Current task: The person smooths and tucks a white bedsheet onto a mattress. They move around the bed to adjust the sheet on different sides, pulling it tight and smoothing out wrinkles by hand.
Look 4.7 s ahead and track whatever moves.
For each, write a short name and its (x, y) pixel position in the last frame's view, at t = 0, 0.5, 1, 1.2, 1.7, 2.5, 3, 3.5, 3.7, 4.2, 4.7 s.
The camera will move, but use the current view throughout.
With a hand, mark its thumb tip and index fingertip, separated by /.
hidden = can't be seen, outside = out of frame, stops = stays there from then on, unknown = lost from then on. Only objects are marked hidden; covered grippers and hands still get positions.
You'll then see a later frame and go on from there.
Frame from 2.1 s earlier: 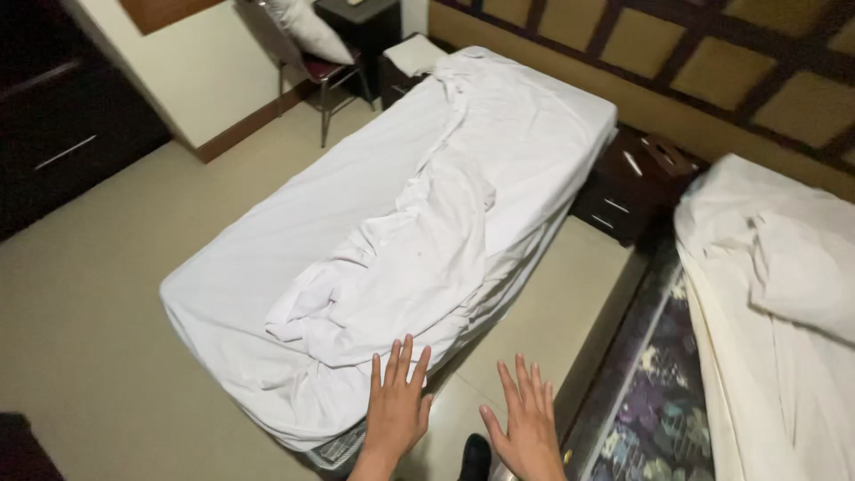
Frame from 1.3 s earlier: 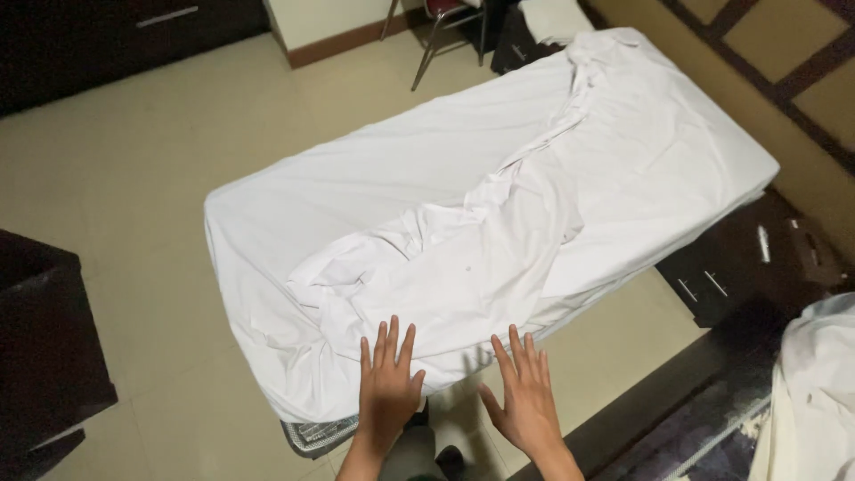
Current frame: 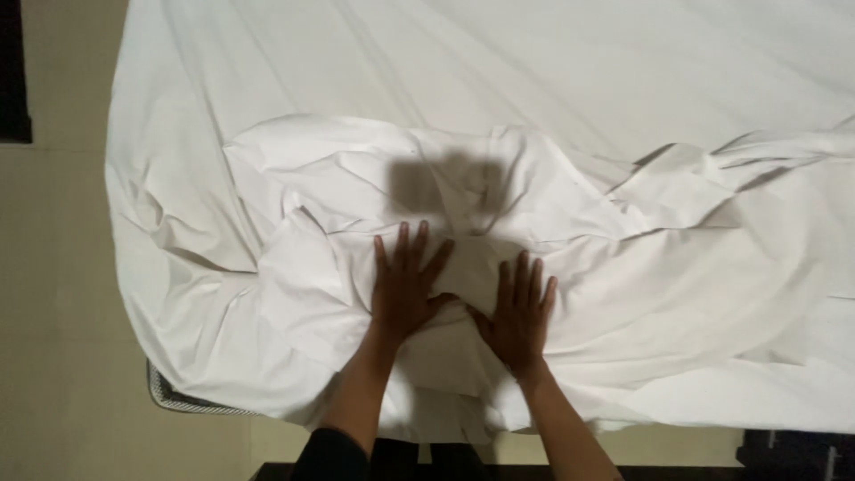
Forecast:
loose white top sheet: (501, 267) (464, 271) (556, 350) (532, 362) (542, 380) (553, 383) (570, 392) (547, 401) (547, 416) (525, 438) outside
left hand: (458, 299)/(449, 240) (410, 303)/(414, 258) (491, 408)/(530, 385) (453, 420)/(494, 404) (420, 435)/(462, 436) outside outside outside outside outside outside
right hand: (467, 304)/(506, 262) (436, 319)/(465, 275) (517, 441)/(564, 426) (477, 475)/(525, 463) outside outside outside outside outside outside outside

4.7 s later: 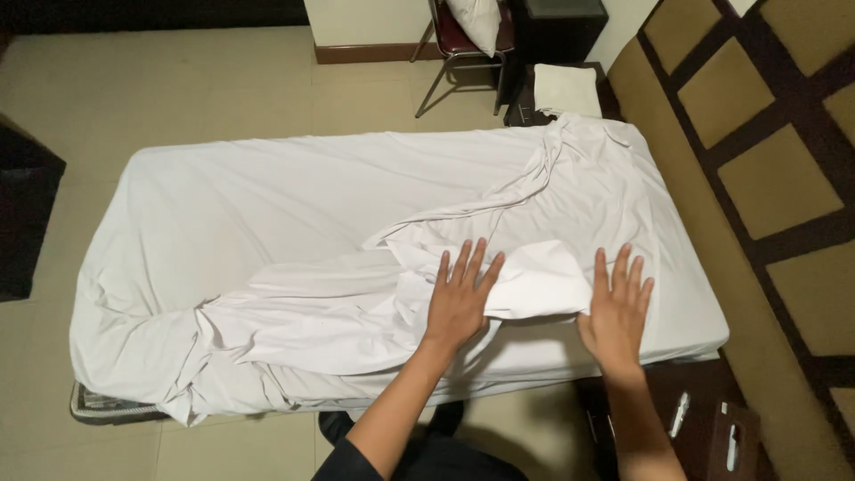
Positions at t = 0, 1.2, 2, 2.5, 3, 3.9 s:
loose white top sheet: (434, 294) (455, 232) (465, 244) (432, 240) (446, 251) (411, 206)
left hand: (476, 300)/(499, 252) (413, 287)/(410, 246) (367, 259)/(383, 228) (353, 283)/(368, 244) (415, 291)/(428, 246) (447, 256)/(440, 211)
right hand: (585, 314)/(604, 251) (458, 284)/(460, 236) (404, 287)/(422, 239) (418, 281)/(410, 247) (480, 292)/(478, 246) (479, 242)/(485, 197)

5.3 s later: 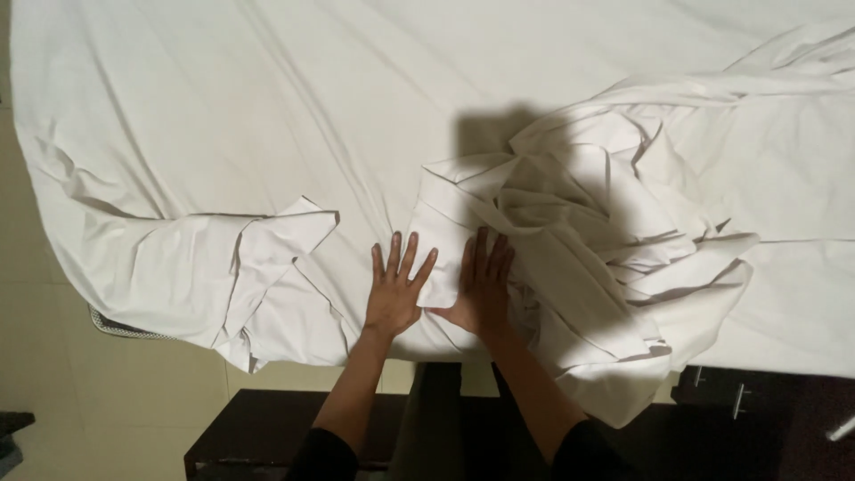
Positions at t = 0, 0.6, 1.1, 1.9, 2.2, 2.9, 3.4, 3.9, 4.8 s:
loose white top sheet: (574, 254) (516, 176) (405, 180) (438, 160) (434, 168) (424, 157) (431, 152) (512, 208) (524, 182)
left hand: (411, 296)/(435, 249) (471, 260)/(477, 205) (453, 224)/(418, 161) (475, 205)/(458, 155) (472, 211)/(461, 163) (465, 197)/(446, 157) (493, 201)/(449, 181) (508, 297)/(477, 264) (544, 257)/(538, 222)
right hand: (426, 310)/(475, 237) (516, 231)/(514, 179) (468, 216)/(466, 140) (500, 203)/(490, 154) (492, 214)/(491, 165) (486, 184)/(474, 149) (490, 172)/(481, 131) (541, 328)/(521, 263) (594, 247)/(577, 213)

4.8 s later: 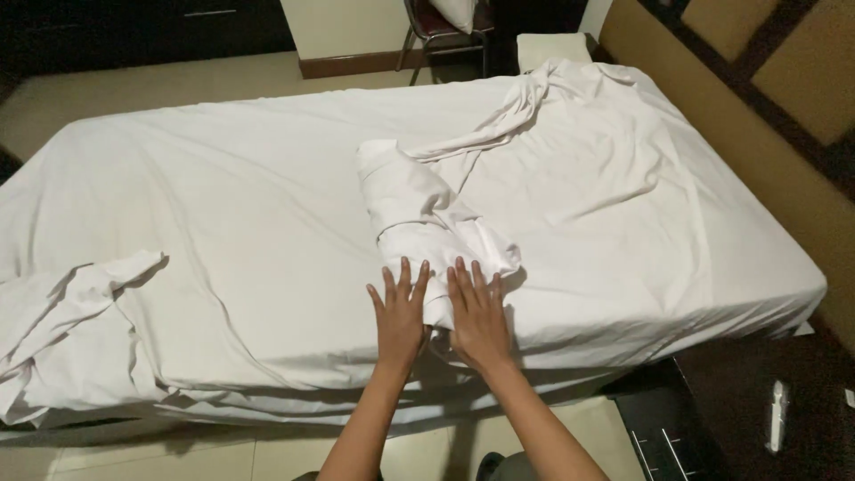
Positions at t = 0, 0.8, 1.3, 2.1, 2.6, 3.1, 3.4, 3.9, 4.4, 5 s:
loose white top sheet: (427, 227) (510, 224) (488, 222) (492, 225) (498, 230) (536, 231) (549, 225) (564, 221) (551, 228) (551, 188)
left hand: (420, 317)/(423, 263) (563, 318)/(589, 280) (485, 336)/(464, 269) (409, 342)/(392, 283) (464, 248)/(496, 221) (548, 242)/(586, 212) (585, 254)/(611, 222) (592, 263)/(612, 240) (529, 318)/(538, 275) (379, 311)/(361, 266)
right hand: (461, 319)/(454, 268) (572, 341)/(595, 297) (504, 339)/(536, 267) (495, 302)/(488, 260) (505, 309)/(530, 264) (587, 299)/(622, 265) (579, 288)/(643, 266) (563, 308)/(629, 278) (549, 309)/(611, 283) (442, 289)/(443, 261)

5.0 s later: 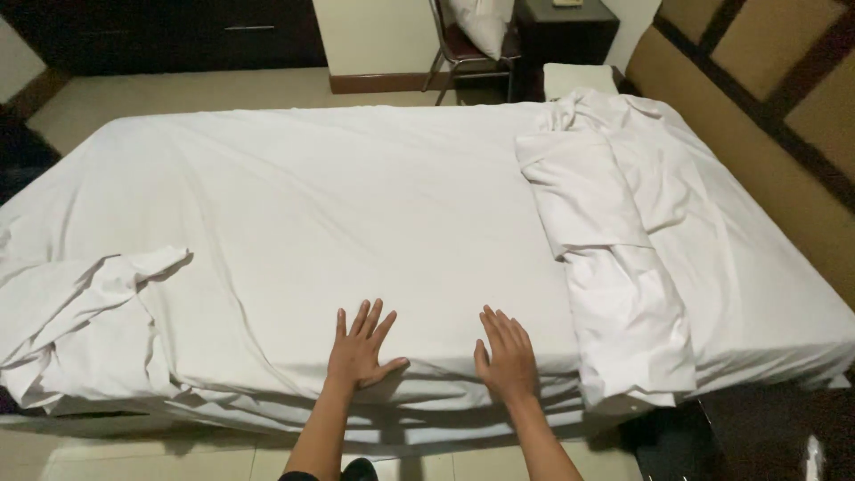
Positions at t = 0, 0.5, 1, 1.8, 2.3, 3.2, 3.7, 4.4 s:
white mattress bedsheet: (394, 247) (394, 247) (380, 230) (369, 233) (375, 238) (378, 233) (378, 234) (366, 232)
left hand: (408, 359)/(392, 307) (377, 307)/(355, 266) (374, 302)/(357, 262) stops
right hand: (480, 342)/(484, 312) (456, 297)/(479, 263) (412, 319)/(411, 284) (394, 371)/(376, 340) (392, 344)/(390, 297) (423, 271)/(438, 240) (384, 392)/(374, 350) (394, 400)/(373, 370)

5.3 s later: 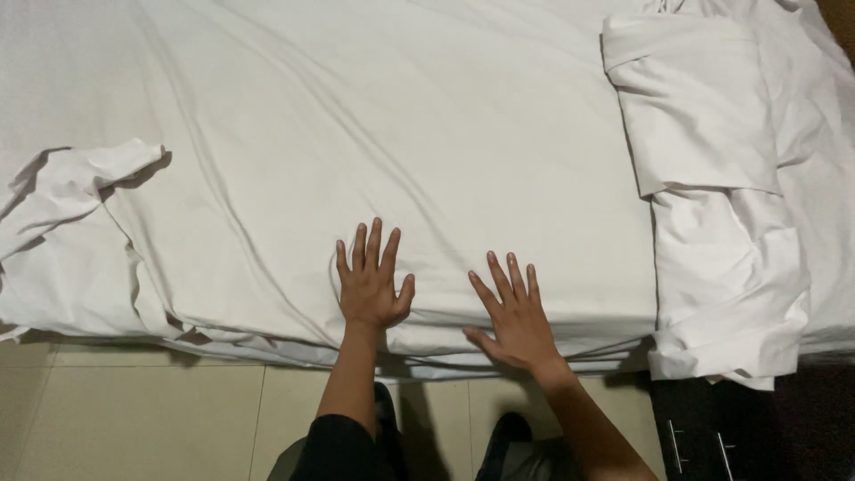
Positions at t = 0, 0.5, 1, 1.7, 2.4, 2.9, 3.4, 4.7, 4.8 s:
white mattress bedsheet: (421, 174) (423, 178) (416, 176) (393, 182) (357, 196) (329, 210) (324, 167) (323, 207) (319, 211)
left hand: (409, 276)/(395, 228) (411, 279)/(397, 232) (414, 280)/(397, 235) (407, 282)/(389, 236) (290, 350)/(259, 291) (274, 315)/(271, 284) (241, 241)/(245, 217) (239, 273)/(232, 264) (237, 276)/(227, 261)
right hand: (459, 337)/(469, 274) (460, 328)/(471, 270) (430, 269)/(437, 227) (426, 271)/(430, 230) (424, 292)/(424, 251) (391, 288)/(392, 248) (357, 265)/(360, 214) (268, 316)/(262, 263) (268, 319)/(258, 270)

